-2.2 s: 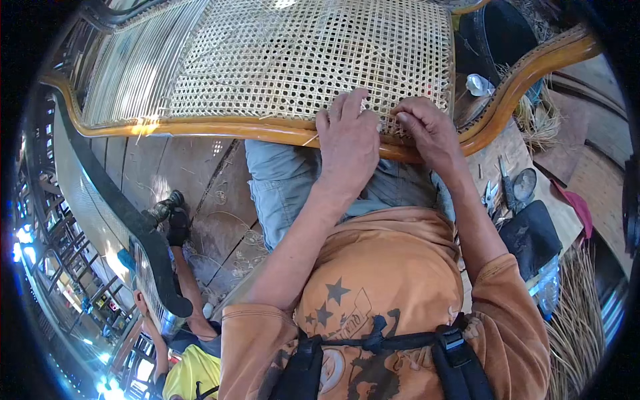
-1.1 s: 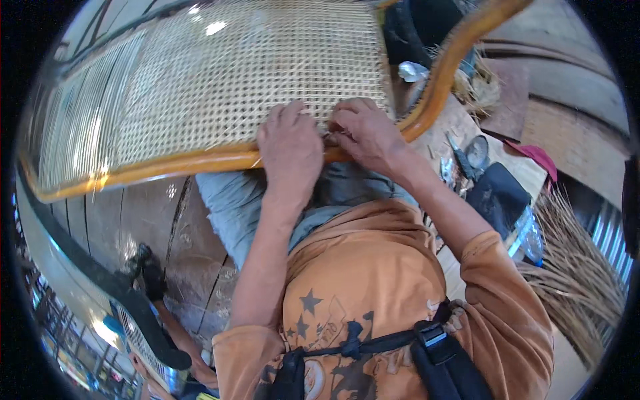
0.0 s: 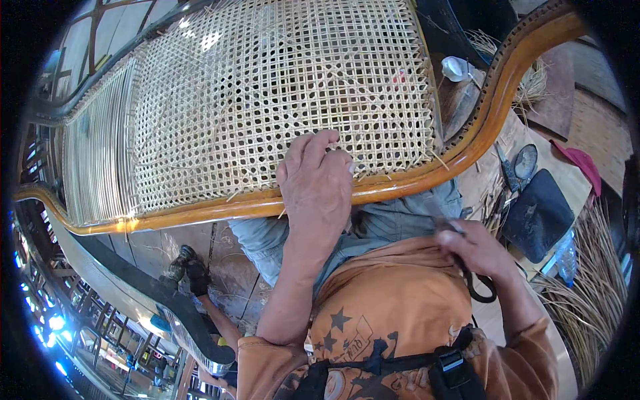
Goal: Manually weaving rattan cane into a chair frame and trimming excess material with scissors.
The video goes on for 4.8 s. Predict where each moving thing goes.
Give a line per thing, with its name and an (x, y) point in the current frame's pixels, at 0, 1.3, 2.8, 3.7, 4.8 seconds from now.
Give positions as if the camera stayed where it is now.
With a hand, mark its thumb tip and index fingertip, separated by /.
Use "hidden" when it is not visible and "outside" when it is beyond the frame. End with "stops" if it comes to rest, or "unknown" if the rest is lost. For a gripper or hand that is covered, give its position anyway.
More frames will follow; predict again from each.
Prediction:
black-handled metal scissors: (418, 212) (421, 220) (442, 236) (414, 228) (414, 227)
left hand: (345, 168)/(344, 160) (348, 172)/(348, 163) (356, 173)/(364, 163) (361, 168)/(364, 160) (363, 171)/(368, 161)
right hand: (445, 227)/(445, 235) (396, 221)/(408, 228) (426, 225)/(429, 244) (388, 207)/(400, 230) (391, 207)/(404, 226)

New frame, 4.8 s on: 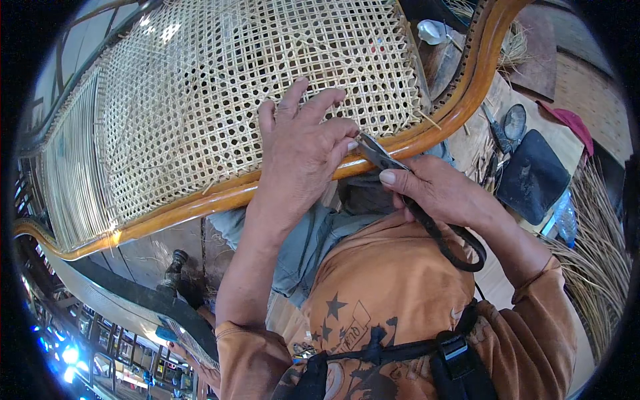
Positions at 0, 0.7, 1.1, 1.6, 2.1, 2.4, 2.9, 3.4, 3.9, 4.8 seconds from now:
black-handled metal scissors: (408, 196) (444, 202) (444, 202) (439, 200) (421, 195) (400, 184) (395, 175) (420, 190) (411, 190) (420, 188)
left hand: (345, 143)/(349, 131) (339, 147)/(349, 137) (337, 147)/(343, 140) (334, 151)/(340, 130) (339, 147)/(344, 136) (341, 143)/(345, 135) (348, 139)/(347, 133) (345, 143)/(345, 137) (333, 145)/(333, 135) (329, 127)/(330, 97)
right hand: (381, 177)/(397, 197) (423, 193)/(431, 210) (422, 197)/(423, 204) (417, 197)/(420, 203) (401, 206)/(415, 200) (382, 195)/(406, 194) (380, 188)/(406, 182) (409, 200)/(425, 196) (402, 202)/(412, 197) (407, 200)/(417, 197)

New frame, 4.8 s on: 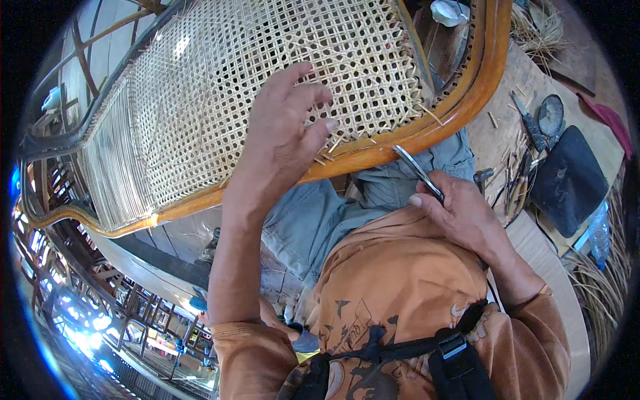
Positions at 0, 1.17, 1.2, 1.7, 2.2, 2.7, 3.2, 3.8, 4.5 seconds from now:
black-handled metal scissors: (430, 186) (388, 166) (390, 168) (408, 203) (497, 194) (492, 201) stops
left hand: (327, 126)/(325, 96) (316, 147)/(315, 139) (317, 148)/(316, 140) (327, 150)/(328, 140) (327, 143)/(330, 133) (324, 139)/(326, 125) (315, 145)/(309, 127) (326, 149)/(323, 138) (338, 136)/(333, 129)
right hand: (414, 199)/(429, 195) (383, 176)/(405, 179) (381, 175)/(403, 178) (375, 170)/(389, 203) (480, 179)/(488, 172) (491, 85)/(495, 73) (486, 41)/(488, 38) (459, 5)/(450, 2) (471, 12)/(462, 7)

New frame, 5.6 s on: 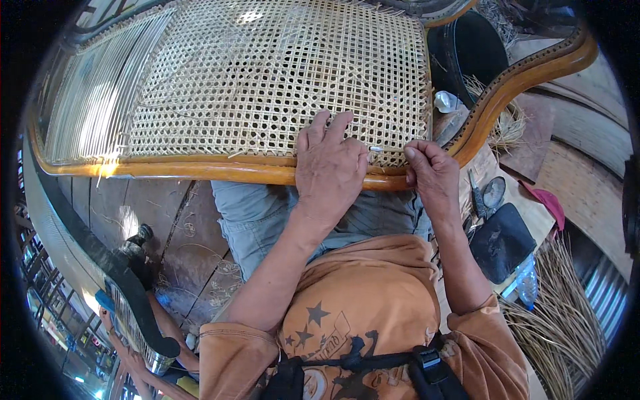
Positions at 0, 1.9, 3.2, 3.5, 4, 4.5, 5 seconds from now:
left hand: (364, 154)/(358, 151) (354, 170)/(348, 161) (346, 156)/(337, 147) (347, 158)/(335, 149) (343, 146)/(340, 135) (348, 112)/(339, 111) (347, 102)/(338, 99)
right hand: (407, 149)/(403, 150) (499, 144)/(501, 131) (368, 157)/(357, 151) (361, 155)/(351, 149) (417, 128)/(413, 120) (439, 239)/(441, 234) (447, 230)/(449, 230)

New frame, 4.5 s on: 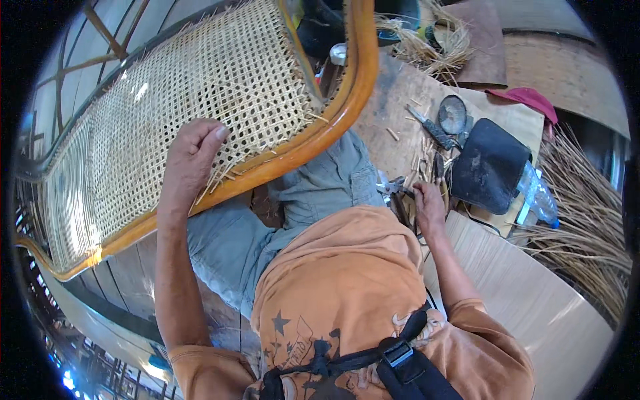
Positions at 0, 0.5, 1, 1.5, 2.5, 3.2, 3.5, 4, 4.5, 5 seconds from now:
small knife with dark wrapped handle: (430, 127) (430, 127) (427, 133) (415, 164) (288, 161) (291, 166) (288, 165) (315, 175) (319, 110) (242, 120)
left hand: (221, 133)/(220, 134) (215, 126)/(212, 126) (241, 133)/(244, 126) (251, 145)/(253, 140) (250, 149)/(254, 140) (248, 153)/(251, 142) (248, 152)/(249, 142) (247, 155)/(250, 146) (231, 169)/(235, 149) (195, 147)/(199, 137)
right hand: (415, 191)/(415, 185) (423, 178)/(427, 176) (434, 144)/(437, 128) (413, 176)/(412, 156) (306, 184)/(300, 153) (311, 186)/(301, 158) (305, 182)/(296, 158) (331, 195)/(325, 169) (300, 144)/(300, 105) (238, 137)/(221, 120)

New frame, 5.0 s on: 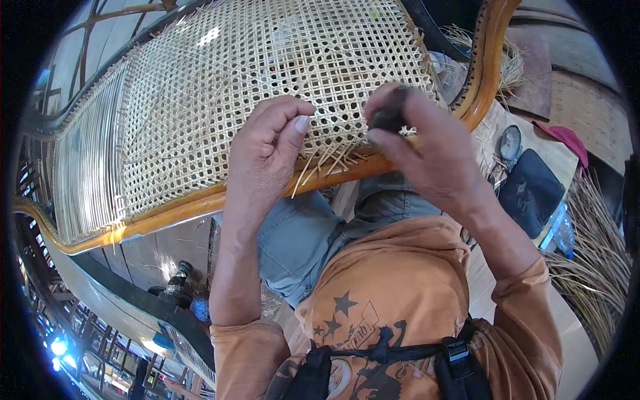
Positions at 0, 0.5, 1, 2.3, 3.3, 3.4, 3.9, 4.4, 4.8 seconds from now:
black-handled metal scissors: (464, 220) (464, 220) (464, 220) (447, 220) (421, 221) (413, 220) (404, 209) (409, 213) (403, 213)
small knife with dark wrapped handle: (390, 110) (393, 137) (475, 182) (490, 183) stops
left hand: (305, 120)/(309, 108) (317, 126)/(319, 114) (355, 180)/(360, 150) (344, 192)/(352, 161) (341, 178)/(343, 161) (339, 178)/(341, 163) (336, 179)/(339, 165) (327, 181)/(324, 167) (334, 179)/(327, 170)
right hand: (382, 127)/(377, 103) (394, 136)/(393, 107) (475, 191)/(481, 180) (435, 207)/(432, 221) (404, 197)/(416, 233) (396, 199)/(412, 236) (382, 196)/(397, 227) (384, 193)/(405, 230) (376, 194)/(398, 226)

